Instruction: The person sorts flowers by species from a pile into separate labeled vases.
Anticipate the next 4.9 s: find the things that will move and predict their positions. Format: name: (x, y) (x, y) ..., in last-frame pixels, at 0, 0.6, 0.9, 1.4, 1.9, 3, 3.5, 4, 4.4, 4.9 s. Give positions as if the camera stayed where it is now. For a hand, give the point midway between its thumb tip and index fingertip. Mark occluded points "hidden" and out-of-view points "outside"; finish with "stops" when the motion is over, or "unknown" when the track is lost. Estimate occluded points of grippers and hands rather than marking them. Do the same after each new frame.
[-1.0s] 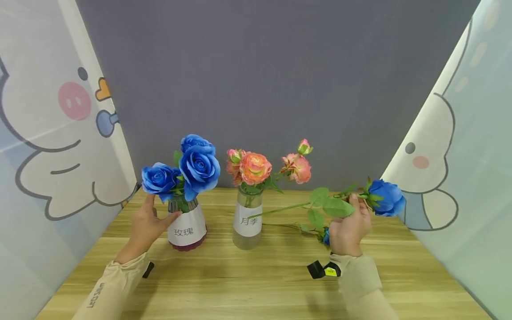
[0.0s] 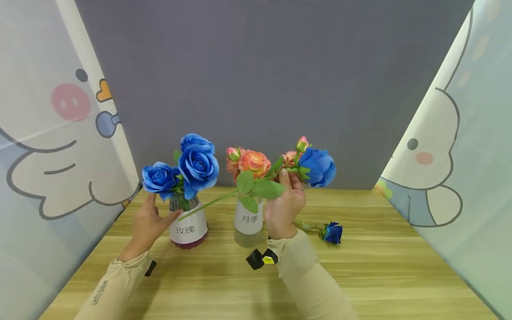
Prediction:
light blue rose with leafy stem: (315, 168) (333, 155) (325, 151) (291, 136) (253, 132) (217, 142) (212, 145) (208, 147) stops
right hand: (286, 169) (299, 150) (290, 146) (256, 141) (226, 147) (196, 160) (193, 164) (190, 167) (191, 174) (216, 194)

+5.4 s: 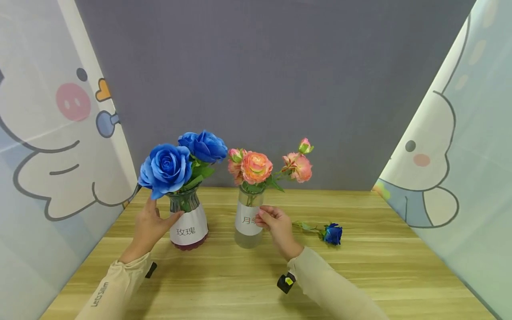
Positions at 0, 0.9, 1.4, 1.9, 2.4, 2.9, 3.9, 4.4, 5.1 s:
dark blue rose with thin stem: (332, 234) (332, 234) (332, 233) (336, 228) (341, 225) (349, 206) (365, 167) (366, 153) (351, 145)
right hand: (257, 213) (313, 233) (316, 230) (313, 234) (322, 230) (333, 208) (351, 176) (350, 165) (328, 159)

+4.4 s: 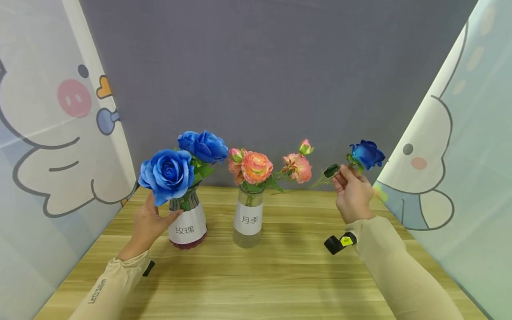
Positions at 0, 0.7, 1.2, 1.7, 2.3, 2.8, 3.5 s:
dark blue rose with thin stem: (366, 156) (351, 148) (306, 131) (274, 126) (230, 123) (219, 142) (207, 149)
right hand: (349, 167) (328, 161) (283, 147) (254, 142) (217, 142) (204, 157) (195, 167)

